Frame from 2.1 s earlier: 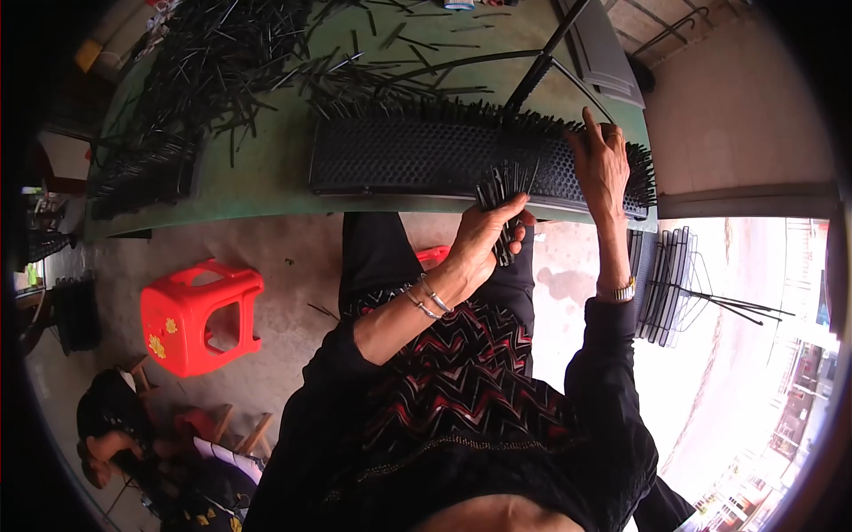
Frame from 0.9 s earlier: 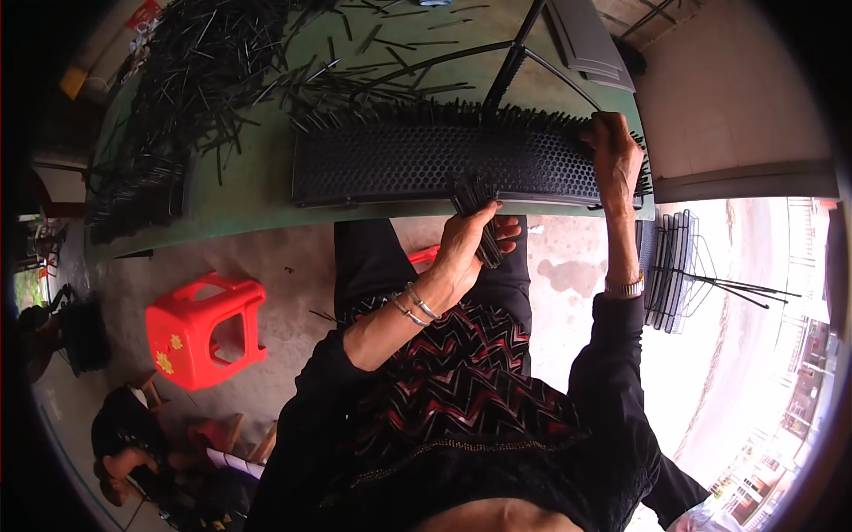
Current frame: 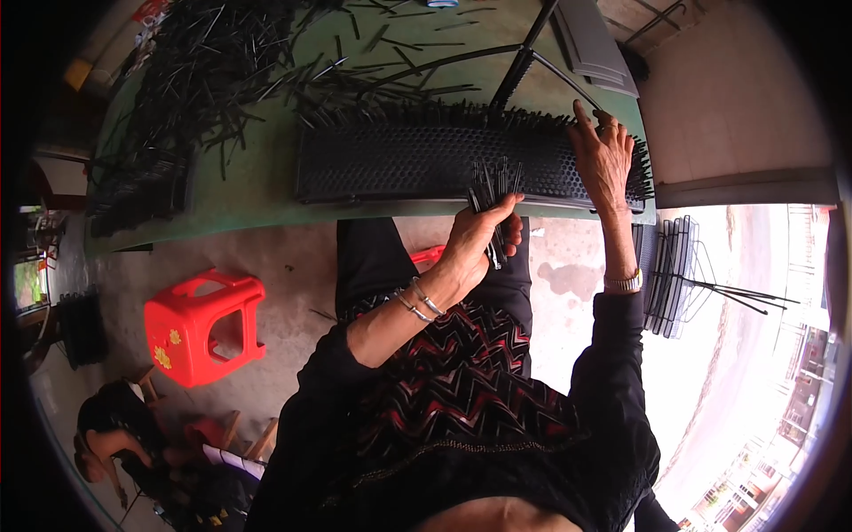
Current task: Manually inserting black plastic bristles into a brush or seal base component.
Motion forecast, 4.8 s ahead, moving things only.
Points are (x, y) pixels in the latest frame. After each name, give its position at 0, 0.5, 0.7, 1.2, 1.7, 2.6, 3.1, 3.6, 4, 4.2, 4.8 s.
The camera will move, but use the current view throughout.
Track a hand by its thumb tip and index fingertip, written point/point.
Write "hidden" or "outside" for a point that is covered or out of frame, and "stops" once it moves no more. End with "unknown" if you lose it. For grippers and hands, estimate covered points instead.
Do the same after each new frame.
bundle of black plastic bristles: (497, 206) (497, 212) (503, 210) (480, 216) (480, 215) (513, 219) (515, 219) (523, 222) stops
left hand: (511, 197)/(521, 203) (525, 203)/(535, 217) (527, 203)/(537, 219) (492, 199)/(501, 208) (494, 202)/(504, 209) (537, 217)/(543, 223) (538, 205)/(545, 214) (537, 210)/(546, 219) (540, 212)/(549, 220) (541, 211)/(549, 221) (545, 206)/(554, 216)
right hand: (579, 128)/(578, 108) (531, 186)/(530, 191) (534, 188)/(532, 193) (623, 142)/(620, 138) (604, 134)/(603, 131) (550, 188)/(544, 184) (612, 179)/(606, 176) (620, 147)/(616, 143) (613, 138)/(610, 134) (603, 141)/(600, 135) (580, 170)/(577, 162)

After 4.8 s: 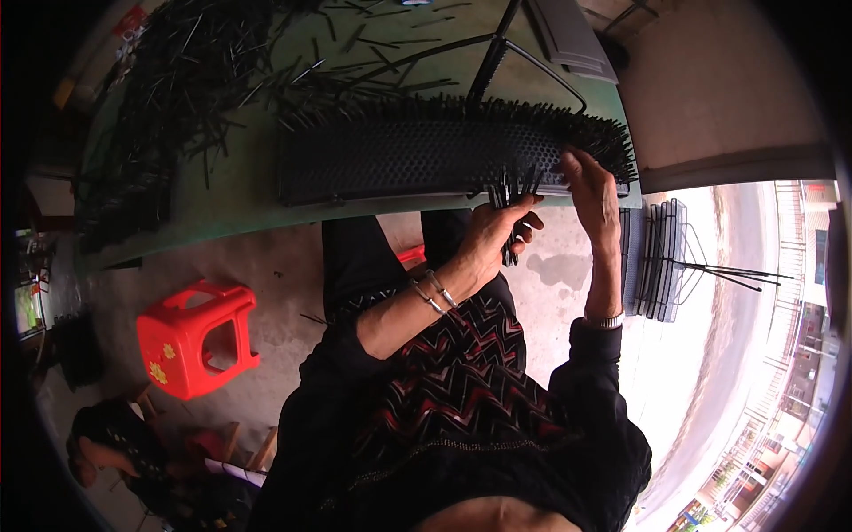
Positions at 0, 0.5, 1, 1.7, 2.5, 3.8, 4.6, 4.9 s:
black plastic bristle: hidden (542, 201) (573, 176) (595, 157) hidden hidden hidden hidden
left hand: (530, 195)/(540, 204) (544, 211)/(552, 217) (535, 188)/(536, 199) (528, 199)/(536, 209) (525, 196)/(536, 206) (534, 195)/(541, 204) (530, 185)/(540, 197) (525, 192)/(532, 201)
right hand: (563, 157)/(560, 150) (555, 185)/(548, 190) (612, 167)/(605, 165) (613, 145)/(613, 144) (603, 144)/(599, 141) (551, 178)/(544, 171) (598, 127)/(597, 126) (596, 123)/(595, 123)

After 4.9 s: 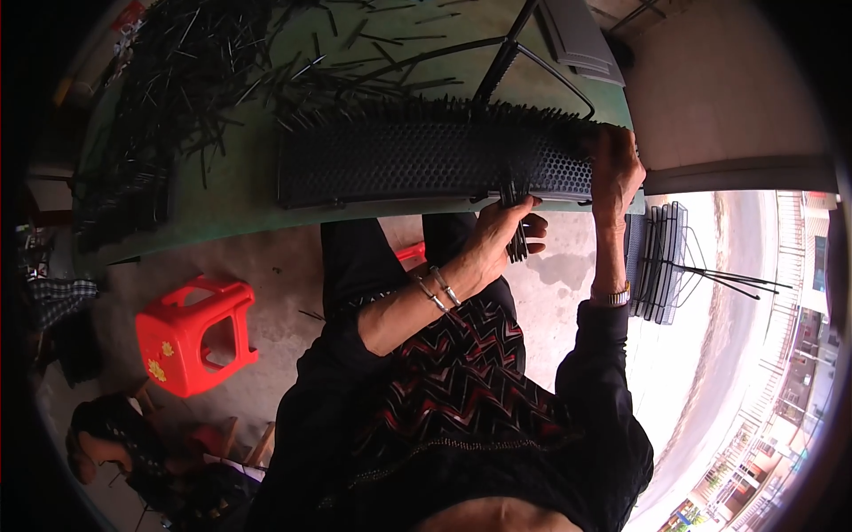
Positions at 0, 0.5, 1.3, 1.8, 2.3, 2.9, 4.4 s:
right hand: (605, 130)/(603, 129) (602, 133)/(600, 132) (595, 123)/(594, 116) (578, 128)/(580, 122) (562, 116)/(565, 111) (582, 125)/(589, 124) (574, 180)/(563, 185)

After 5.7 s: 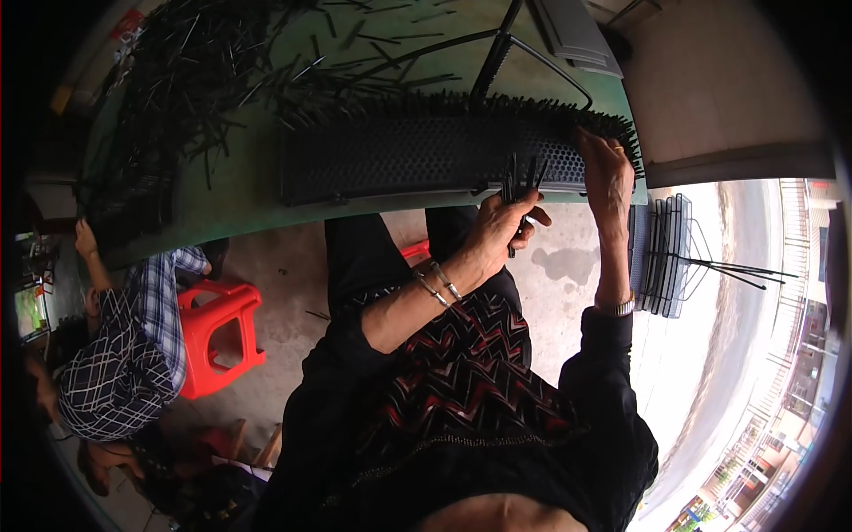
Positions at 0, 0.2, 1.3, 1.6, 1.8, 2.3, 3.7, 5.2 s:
right hand: (585, 139)/(588, 129) (563, 174)/(555, 175) (586, 141)/(586, 129) (575, 162)/(567, 166) (562, 171)/(553, 178) (609, 136)/(605, 128) (587, 118)/(581, 113) (567, 175)/(561, 175)

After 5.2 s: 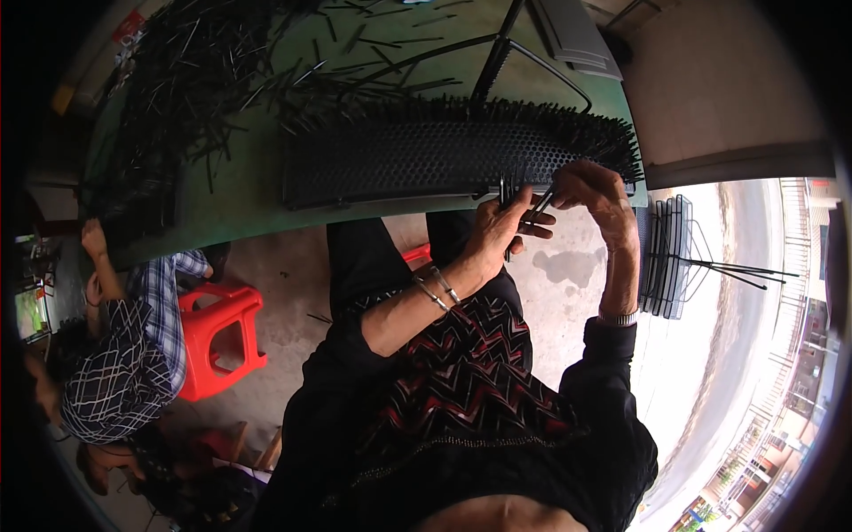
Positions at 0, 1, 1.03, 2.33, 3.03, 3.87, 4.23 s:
right hand: (568, 177)/(562, 178) (592, 137)/(591, 133) (590, 137)/(588, 134) (574, 129)/(578, 116) (556, 171)/(546, 167) (591, 126)/(589, 123) (581, 128)/(580, 123)

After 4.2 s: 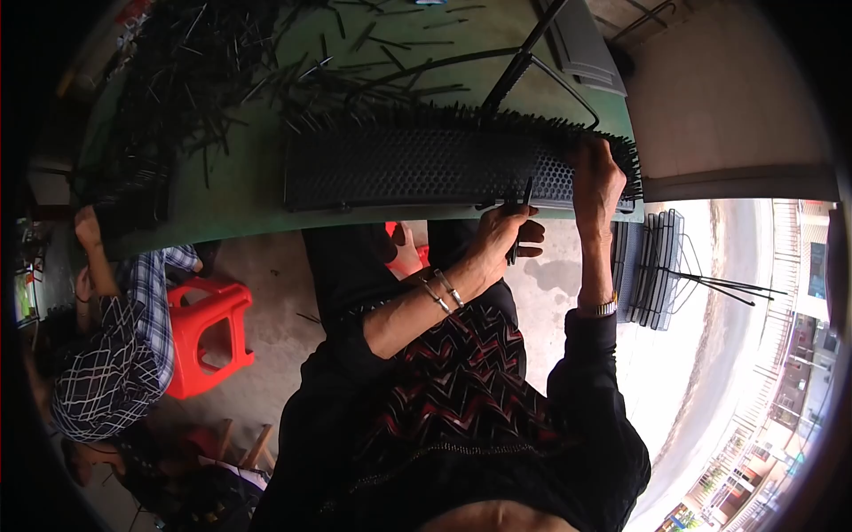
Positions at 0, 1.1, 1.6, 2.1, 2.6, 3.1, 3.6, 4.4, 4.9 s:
right hand: (587, 144)/(586, 139) (552, 186)/(546, 186) (566, 186)/(560, 187) (605, 153)/(602, 148) (598, 145)/(593, 138) (584, 147)/(585, 138) (580, 157)/(588, 140) (599, 146)/(598, 140) (568, 132)/(569, 124)

